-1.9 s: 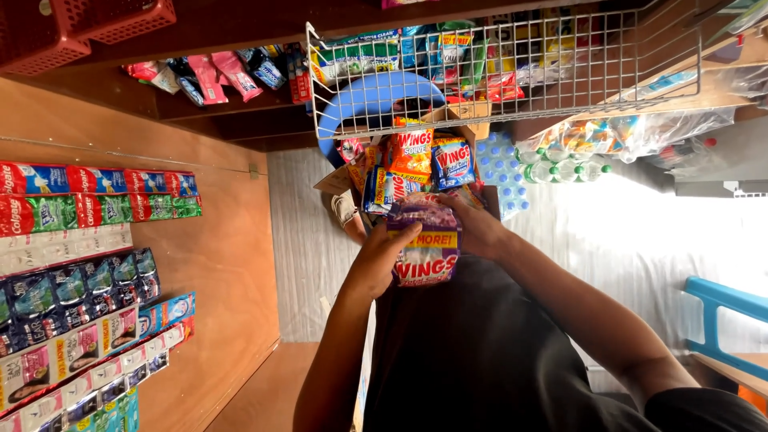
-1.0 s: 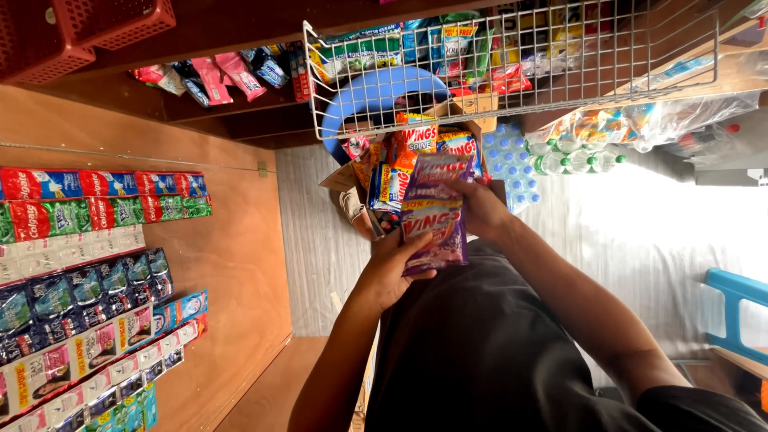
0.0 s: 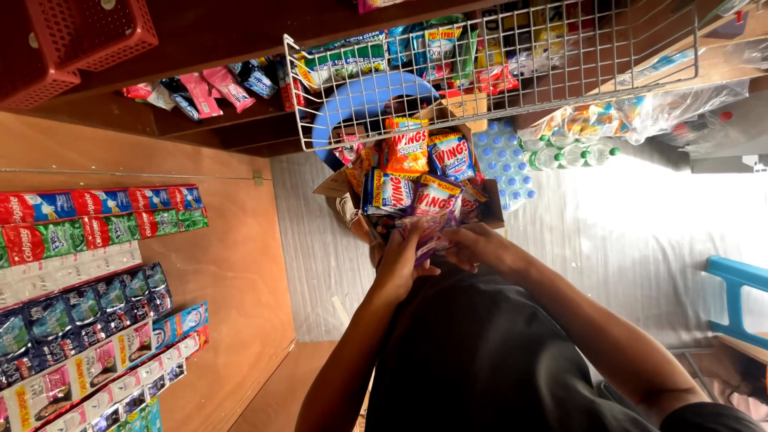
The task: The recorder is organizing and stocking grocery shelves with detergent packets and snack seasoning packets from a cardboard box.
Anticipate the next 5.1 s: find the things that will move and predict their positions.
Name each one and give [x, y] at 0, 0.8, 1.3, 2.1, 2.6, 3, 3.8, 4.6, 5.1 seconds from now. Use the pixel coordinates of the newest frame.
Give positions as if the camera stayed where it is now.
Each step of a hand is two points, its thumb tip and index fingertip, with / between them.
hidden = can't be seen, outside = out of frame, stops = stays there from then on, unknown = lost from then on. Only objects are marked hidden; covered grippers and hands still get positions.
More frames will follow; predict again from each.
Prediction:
purple Wings detergent packet bunch: [430, 223] [441, 219] [420, 197] [434, 188] [443, 191] [435, 185] [436, 188] [416, 216] [425, 208]
left hand: [417, 222]/[425, 227] [443, 238]/[435, 215] [414, 205]/[408, 186] [426, 191]/[417, 173] [431, 201]/[430, 182] [426, 196]/[420, 177] [432, 203]/[428, 196] [358, 225]/[389, 189] [407, 235]/[388, 179]
right hand: [451, 229]/[447, 248] [472, 212]/[467, 200] [451, 191]/[447, 176] [464, 185]/[460, 174] [456, 179]/[453, 172] [463, 176]/[460, 166] [450, 198]/[447, 179] [447, 187]/[436, 170] [444, 199]/[434, 187]

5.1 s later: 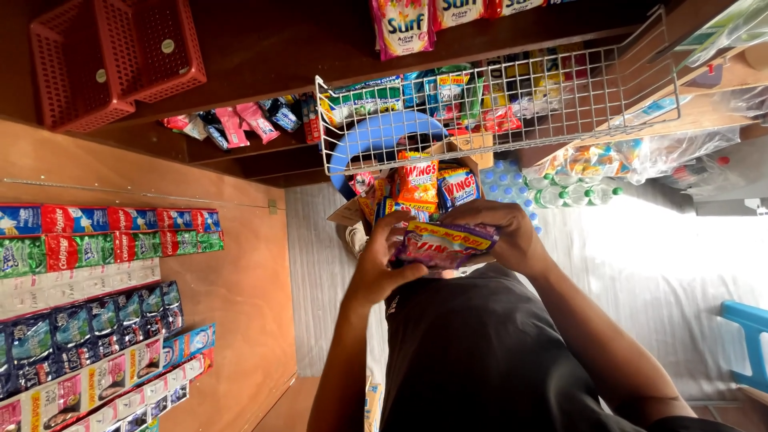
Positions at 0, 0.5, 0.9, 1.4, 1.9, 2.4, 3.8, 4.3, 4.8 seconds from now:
purple Wings detergent packet bunch: [443, 245] [450, 250] [453, 253] [454, 241] [403, 209] [434, 250] [444, 248] [453, 252] [452, 263]
left hand: [424, 269]/[408, 215] [455, 268]/[447, 231] [467, 259]/[458, 236] [468, 255]/[454, 227] [403, 218]/[400, 197] [427, 247]/[428, 231] [445, 262]/[445, 235] [456, 269]/[447, 233] [453, 259]/[414, 213]
right hand: [461, 237]/[452, 225] [454, 258]/[445, 238] [488, 258]/[466, 230] [481, 222]/[464, 216] [462, 246]/[452, 231] [474, 234]/[465, 212] [443, 213]/[429, 191] [457, 236]/[442, 209] [453, 260]/[440, 229]

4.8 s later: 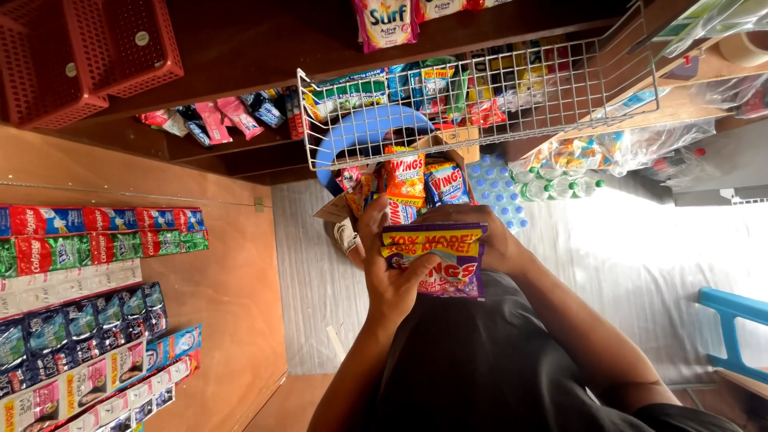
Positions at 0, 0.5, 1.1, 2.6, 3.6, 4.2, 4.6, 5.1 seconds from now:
purple Wings detergent packet bunch: [437, 258] [413, 234] [398, 211] [426, 252] [433, 253] [424, 256] [425, 250] [430, 242]
left hand: [437, 254]/[397, 208] [387, 217]/[367, 200] [396, 217]/[376, 196] [439, 278]/[398, 213] [435, 285]/[417, 215] [430, 283]/[416, 224] [433, 277]/[414, 213] [443, 269]/[397, 203]
right hand: [438, 254]/[424, 224] [441, 271]/[444, 199] [438, 264]/[440, 187] [437, 225]/[420, 207] [469, 201]/[458, 194] [457, 217]/[442, 198] [478, 263]/[449, 204] [445, 287]/[450, 199]

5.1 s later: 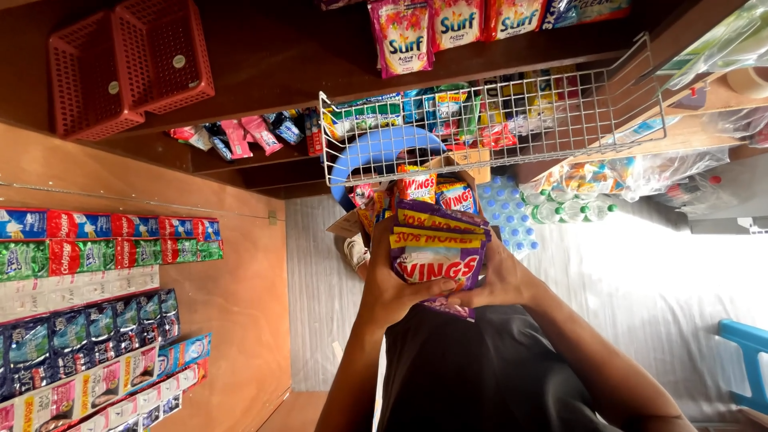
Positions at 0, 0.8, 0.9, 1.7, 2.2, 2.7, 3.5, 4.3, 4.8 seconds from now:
purple Wings detergent packet bunch: [439, 257] [430, 283] [432, 285] [441, 278] [408, 252] [377, 223] [304, 55] [314, 14] [314, 4]
left hand: [452, 283]/[408, 217] [420, 300]/[419, 250] [424, 302]/[422, 254] [437, 292]/[428, 245] [401, 258]/[390, 226] [345, 221]/[339, 197] [274, 59]/outside outside outside
right hand: [453, 302]/[460, 216] [470, 254]/[450, 234] [470, 254]/[448, 233] [457, 235]/[448, 231] [437, 284]/[435, 210] [381, 278]/[403, 200] [312, 105]/[330, 65] [297, 41]/[327, 7] [292, 27]/outside

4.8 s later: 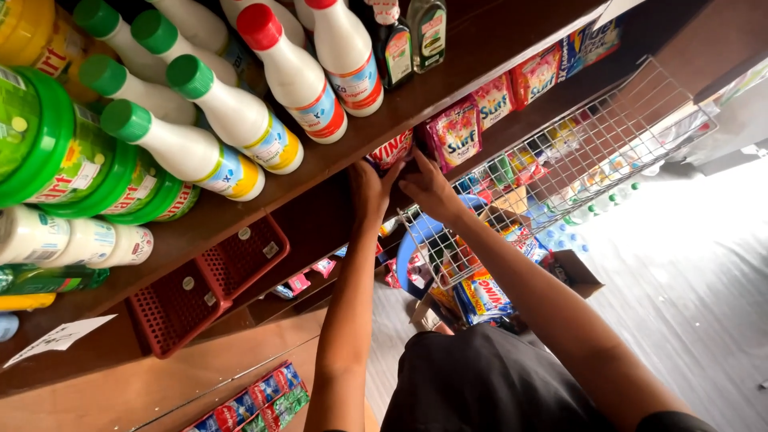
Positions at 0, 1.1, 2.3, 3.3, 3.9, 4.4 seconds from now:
purple Wings detergent packet bunch: [391, 149] [440, 156] [486, 163] hidden hidden hidden
orange Wings Solve detergent packets: [499, 255] [499, 255] [499, 255] [499, 255] [549, 251] [570, 264]
left hand: [401, 161]/[364, 143] [451, 181]/[409, 159] [602, 307]/[605, 308] [575, 271]/[555, 267] [569, 273]/[562, 276] [594, 293]/[588, 294]
right hand: [403, 184]/[412, 144] [542, 300]/[531, 291] [694, 343]/[681, 326] [755, 331]/[747, 324] [741, 335]/[728, 326] [721, 332]/[707, 324]

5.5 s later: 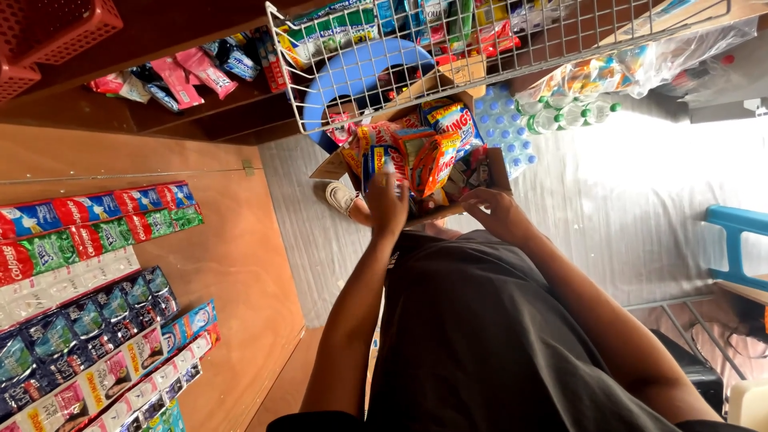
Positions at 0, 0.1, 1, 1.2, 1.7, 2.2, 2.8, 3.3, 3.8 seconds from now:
blue Wings detergent packets: [386, 166] [391, 169] [398, 190] stops
pink Wings detergent packets: [379, 137] [379, 137] [380, 142] [388, 138] [384, 137] [382, 134] [374, 145] [359, 147] [359, 195]
left hand: [405, 181]/[396, 176] [383, 169]/[362, 161] [375, 162]/[361, 162] [383, 144]/[365, 141] [366, 154]/[365, 151] [375, 151]/[360, 158] [375, 152]/[374, 159] [349, 164]/[356, 163] [339, 210]/[351, 199]
right hand: [466, 206]/[463, 200] [466, 206]/[463, 200] [452, 201]/[449, 194] [450, 198]/[448, 190] [454, 195]/[450, 186] [438, 191]/[434, 185] [448, 191]/[444, 186] [447, 192]/[445, 187] [448, 179]/[442, 165]

